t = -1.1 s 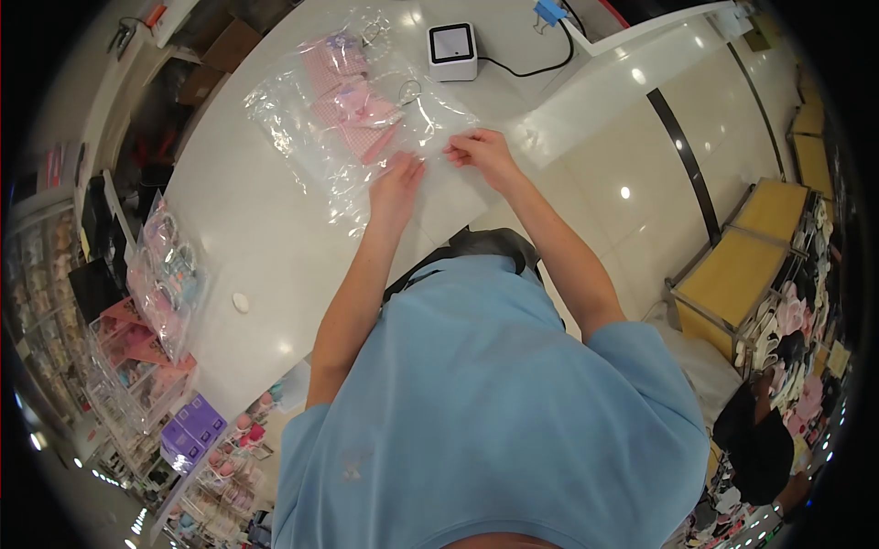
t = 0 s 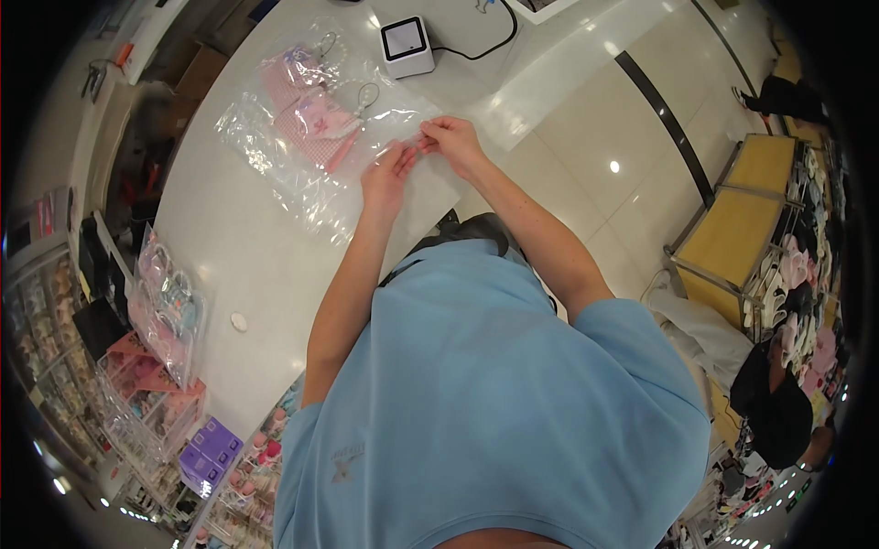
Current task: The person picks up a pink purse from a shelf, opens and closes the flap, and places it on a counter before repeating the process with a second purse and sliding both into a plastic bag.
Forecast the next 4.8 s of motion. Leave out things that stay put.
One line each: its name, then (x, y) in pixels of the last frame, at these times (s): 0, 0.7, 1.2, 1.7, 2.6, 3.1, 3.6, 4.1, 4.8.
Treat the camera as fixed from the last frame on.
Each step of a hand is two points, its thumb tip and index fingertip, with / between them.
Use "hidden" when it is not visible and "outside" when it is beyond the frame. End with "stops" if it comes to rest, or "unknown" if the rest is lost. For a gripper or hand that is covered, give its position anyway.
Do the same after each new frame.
left hand: (394, 146)/(399, 141) (395, 143)/(404, 141) (388, 149)/(396, 145) (383, 154)/(392, 152) (360, 173)/(368, 170) (355, 181)/(363, 177) (347, 190)/(354, 187) (343, 196)/(349, 193) (336, 206)/(343, 207)
right hand: (423, 124)/(421, 128) (413, 132)/(414, 135) (414, 131)/(416, 136) (408, 133)/(410, 140) (392, 141)/(393, 148) (374, 161)/(374, 166) (367, 168)/(370, 173) (367, 171)/(367, 176) (366, 178)/(366, 183)

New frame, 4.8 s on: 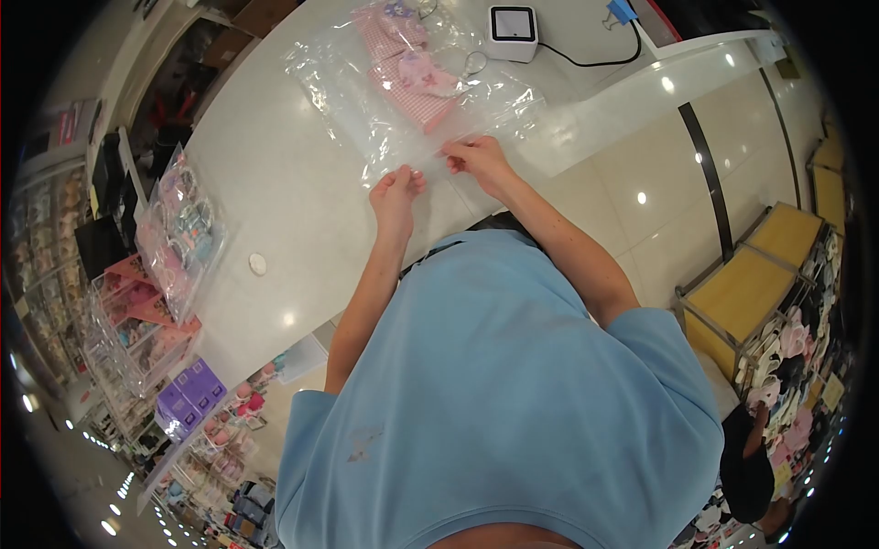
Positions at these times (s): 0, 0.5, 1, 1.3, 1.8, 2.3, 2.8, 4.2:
clear plastic bag with two pink purses: (424, 84) (421, 83) (418, 82) (416, 81) (414, 81) (416, 81) (409, 73) (340, 126)
left hand: (405, 166)/(411, 169) (414, 154)/(420, 154) (422, 143)/(427, 145) (426, 142)/(430, 144) (432, 138)/(436, 141) (437, 137)/(444, 139) (434, 150)/(443, 144) (290, 163)/(288, 138)
right hand: (446, 147)/(443, 151) (444, 140)/(440, 145) (447, 132)/(445, 139) (455, 123)/(453, 134) (474, 113)/(463, 125) (463, 126)/(461, 135) (470, 104)/(462, 111) (433, 171)/(415, 166)

